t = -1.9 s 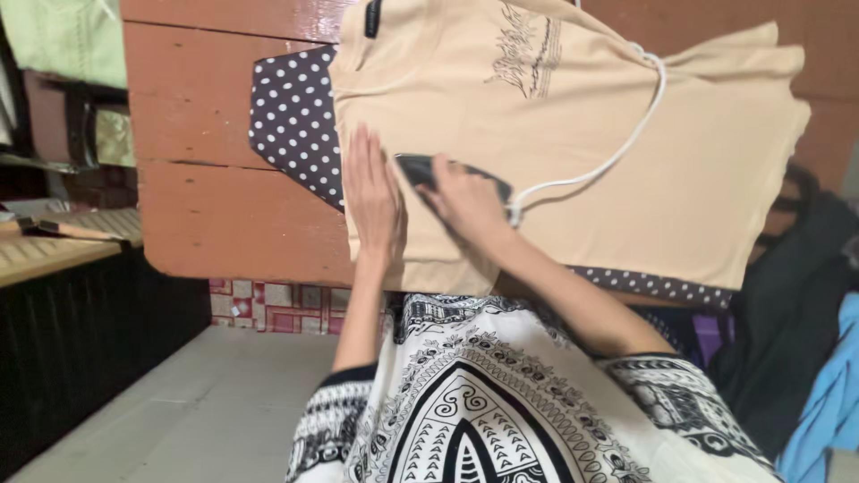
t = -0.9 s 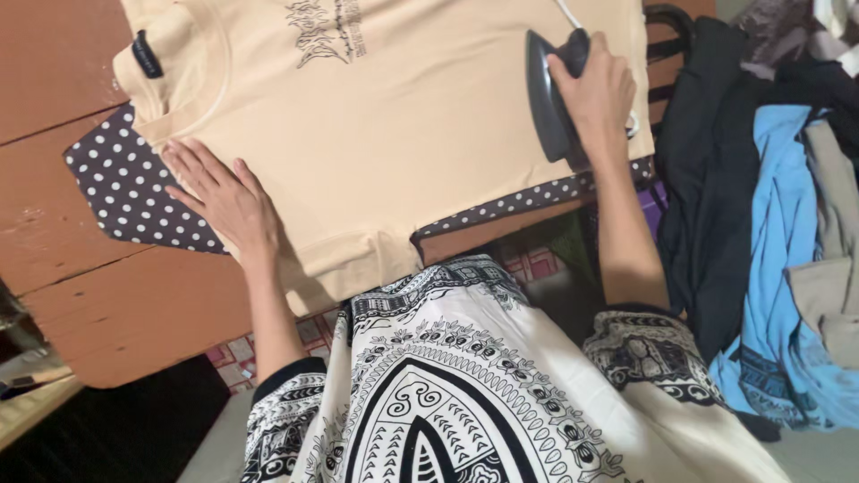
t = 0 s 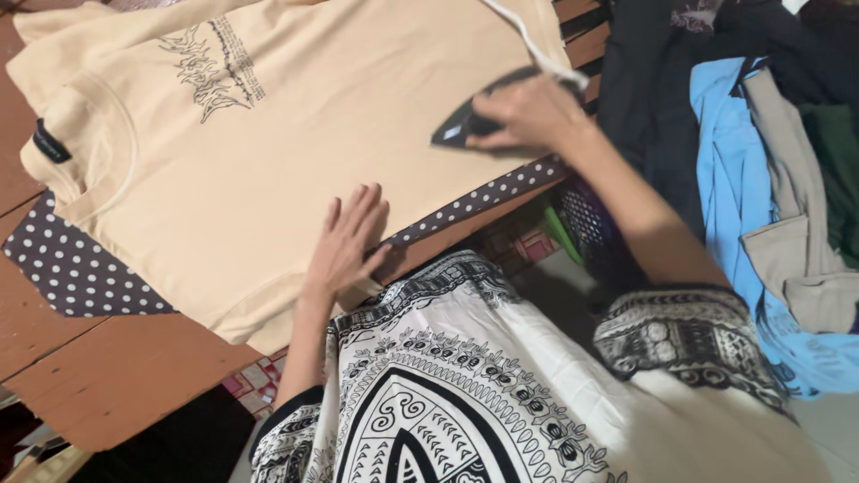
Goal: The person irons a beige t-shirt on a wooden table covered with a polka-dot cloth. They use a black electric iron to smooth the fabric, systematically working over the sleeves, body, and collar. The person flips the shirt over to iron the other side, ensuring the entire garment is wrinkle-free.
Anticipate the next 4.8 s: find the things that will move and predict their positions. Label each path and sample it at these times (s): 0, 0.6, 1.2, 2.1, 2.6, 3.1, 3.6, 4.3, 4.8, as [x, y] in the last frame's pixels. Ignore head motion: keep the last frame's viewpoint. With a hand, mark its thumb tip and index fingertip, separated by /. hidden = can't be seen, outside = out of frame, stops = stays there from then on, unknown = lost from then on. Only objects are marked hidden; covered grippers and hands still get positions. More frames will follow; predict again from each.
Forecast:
beige t-shirt: [309, 127] [305, 129] [306, 112] [330, 109] [317, 115] [314, 112] [329, 102] [317, 113] [347, 97]
black electric iron: [494, 114] [537, 132] [547, 95] outside outside [432, 81] outside outside outside
left hand: [393, 244]/[383, 196] [342, 246]/[358, 212] [314, 159]/[280, 127] [295, 153]/[258, 122] [293, 158]/[253, 127] [287, 156]/[248, 124] [291, 147]/[255, 117] [111, 144]/[21, 148] [141, 117]/[53, 120]
right hand: [470, 142]/[491, 106] [505, 165]/[541, 137] [509, 137]/[539, 108] outside [353, 14]/outside [418, 141]/[436, 108] outside outside outside

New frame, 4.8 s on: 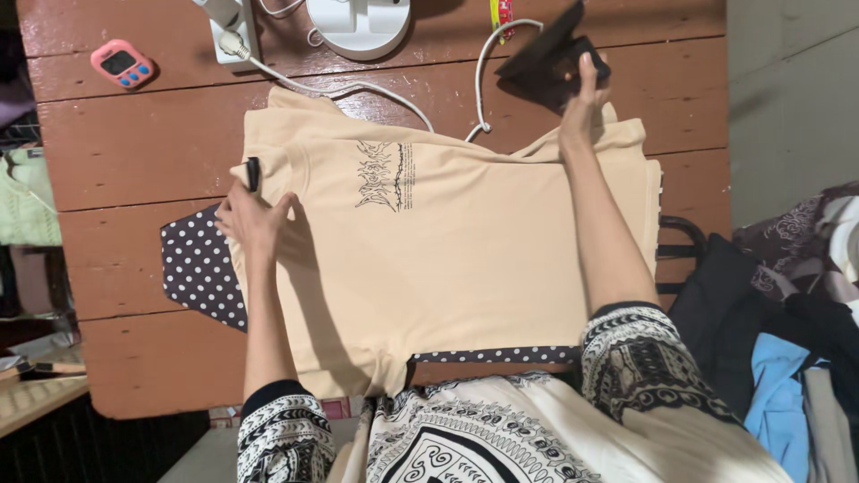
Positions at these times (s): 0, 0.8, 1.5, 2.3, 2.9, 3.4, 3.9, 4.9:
beige t-shirt: [443, 241] [446, 226] [444, 41] [419, 204] [422, 210] [414, 199] [414, 243] [391, 239]
black electric iron: [553, 64] [551, 101] stops
left hand: [294, 201]/[238, 182] [284, 187]/[268, 178] [59, 61]/[91, 58] [278, 190]/[258, 182] [205, 173]/[218, 181] [284, 147]/[278, 143] [293, 355]/[282, 344] [271, 264]/[218, 270]
right hand: [588, 62]/[592, 56] [611, 181]/[630, 179] [778, 63]/[801, 29] [604, 179]/[607, 176] [623, 199]/[620, 185] [627, 229]/[617, 214] [588, 325]/[576, 311] [494, 243]/[499, 211]

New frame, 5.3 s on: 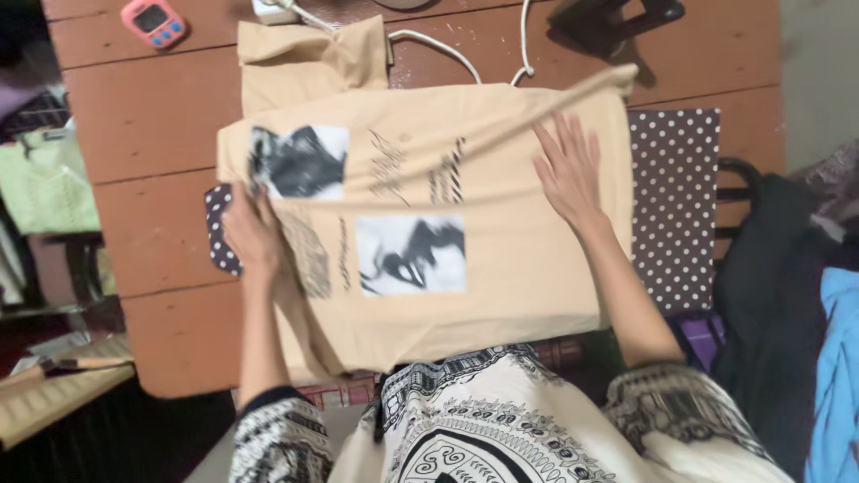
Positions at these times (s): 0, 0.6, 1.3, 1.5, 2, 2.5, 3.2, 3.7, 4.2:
beige t-shirt: [429, 215] [424, 181] [414, 183] [411, 183] [408, 205] [413, 212] [420, 192] [424, 176] [421, 161]
black electric iron: [611, 21] [611, 21] [611, 21] [611, 21] [611, 21] [611, 21] [611, 21] [611, 21] [621, 50]
left hand: [261, 188]/[251, 191] [348, 205]/[315, 180] [287, 263]/[256, 265] [273, 271]/[266, 277] [210, 293]/[213, 303] [260, 281]/[238, 277] [340, 209]/[317, 179] [364, 196]/[336, 168] [415, 279]/[425, 242]
right hand: [535, 160]/[537, 125] [575, 193]/[589, 156] [602, 237]/[623, 223] [599, 246]/[614, 240] [626, 258]/[626, 256] [635, 276]/[646, 263] [573, 187]/[581, 153] [627, 118]/[675, 86] [646, 86]/[682, 67]

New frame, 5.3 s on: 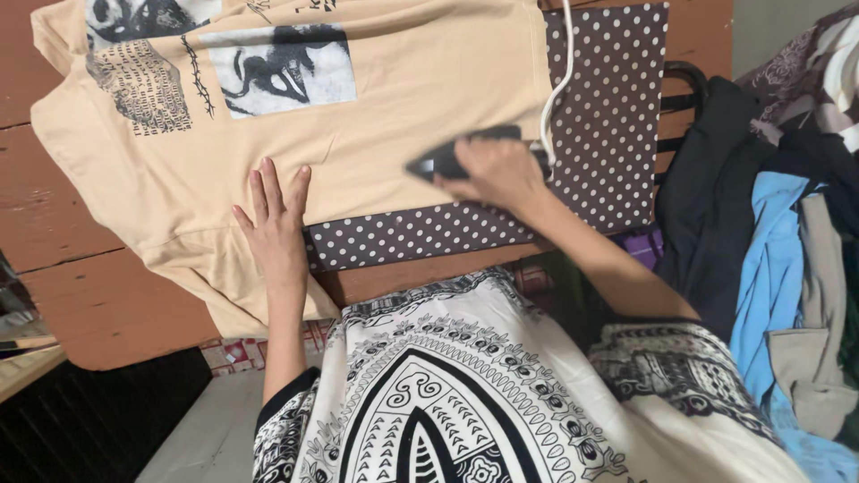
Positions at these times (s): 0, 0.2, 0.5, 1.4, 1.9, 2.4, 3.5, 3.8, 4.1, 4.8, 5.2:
beige t-shirt: [302, 101] [301, 100] [302, 99] [307, 104] [310, 92] [300, 98] [283, 107] [272, 106] [296, 106] [293, 108] [307, 93]
black electric iron: [470, 158] [477, 140] [484, 154] [537, 83] [495, 14] [491, 61] [495, 184] [454, 174] [440, 163] [431, 52] [530, 53]
left hand: [287, 212]/[303, 169] [285, 213]/[302, 168] [283, 212]/[301, 167] [503, 221]/[526, 178] [503, 226]/[522, 182] [471, 211]/[483, 192] [305, 160]/[273, 124] [296, 157]/[267, 124] [297, 161]/[259, 127] [291, 157]/[255, 123] [430, 172]/[424, 126]
right hand: [440, 177]/[473, 157] [437, 146]/[474, 132] [449, 169]/[485, 151] [497, 92]/[533, 71] [451, 22]/outside [448, 97]/[487, 70] [469, 224]/[506, 203] [435, 220]/[466, 194] [425, 205]/[448, 180] [400, 58]/[436, 42] [478, 82]/[519, 67]

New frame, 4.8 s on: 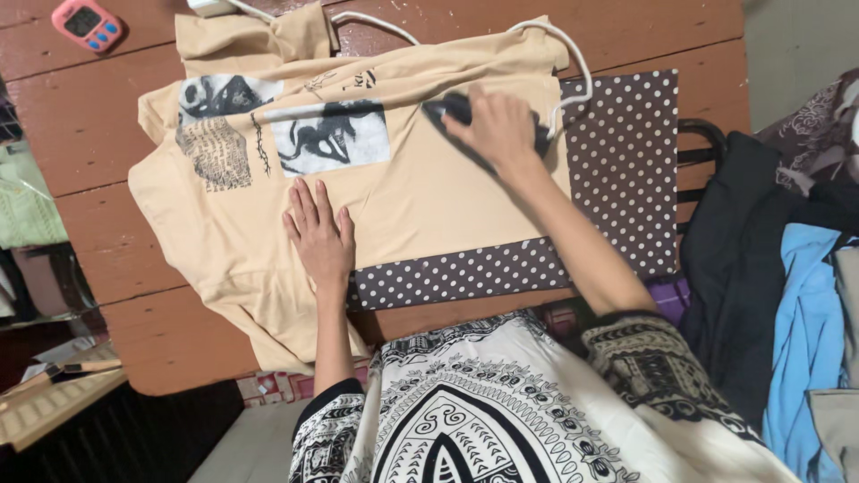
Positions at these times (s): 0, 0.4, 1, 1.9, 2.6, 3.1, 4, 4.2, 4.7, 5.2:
beige t-shirt: [349, 168] [363, 156] [372, 143] [362, 164] [371, 188] [353, 199] [363, 225] [360, 220] stops
black electric iron: [481, 131] [569, 129] [638, 77] [682, 42] [682, 42] [682, 42] [586, 95] [542, 254] [570, 220] [570, 207]
left hand: [344, 209]/[316, 180] [466, 222]/[462, 182] [508, 234]/[522, 197] [336, 266]/[341, 233] [339, 317]/[340, 311] [350, 259]/[326, 226] [397, 232]/[382, 196] stops
right hand: [443, 127]/[474, 114] [510, 145]/[547, 133] [552, 119]/[591, 98] [653, 52]/[680, 37] [572, 300]/[563, 293] [521, 247]/[562, 211] [575, 109]/[597, 105] [510, 281]/[511, 264] [521, 197]/[552, 180] [523, 186]/[549, 175]

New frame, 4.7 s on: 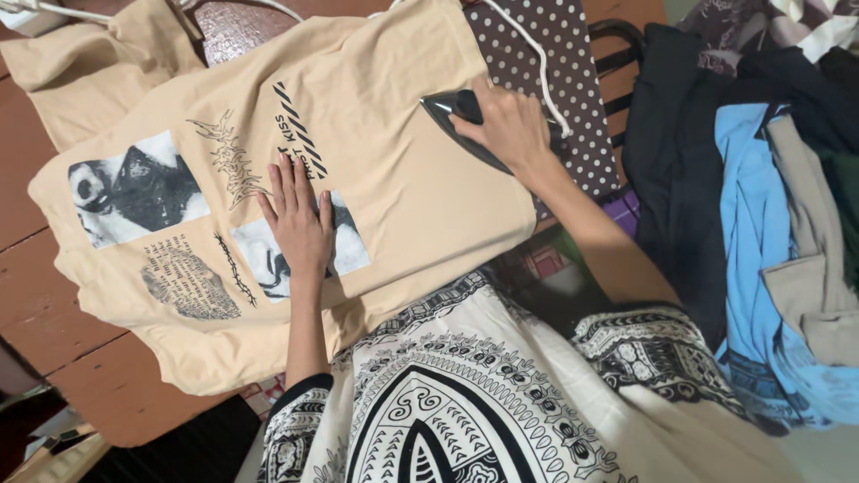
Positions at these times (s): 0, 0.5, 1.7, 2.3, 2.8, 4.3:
beige t-shirt: [282, 195] [287, 192] [313, 196] [298, 204] [306, 196] [295, 198]
black electric iron: [481, 127] [482, 115] [454, 171] [452, 159] [446, 78] [383, 38]
left hand: [326, 192]/[296, 159] [330, 188]/[300, 154] [317, 192]/[276, 168] [372, 180]/[333, 155] [490, 222]/[489, 179] [315, 52]/[310, 55]
right hand: [451, 124]/[479, 98] [452, 112]/[477, 94] [452, 209]/[455, 177] [445, 188]/[461, 158] [454, 123]/[455, 84] [377, 74]/[399, 37]

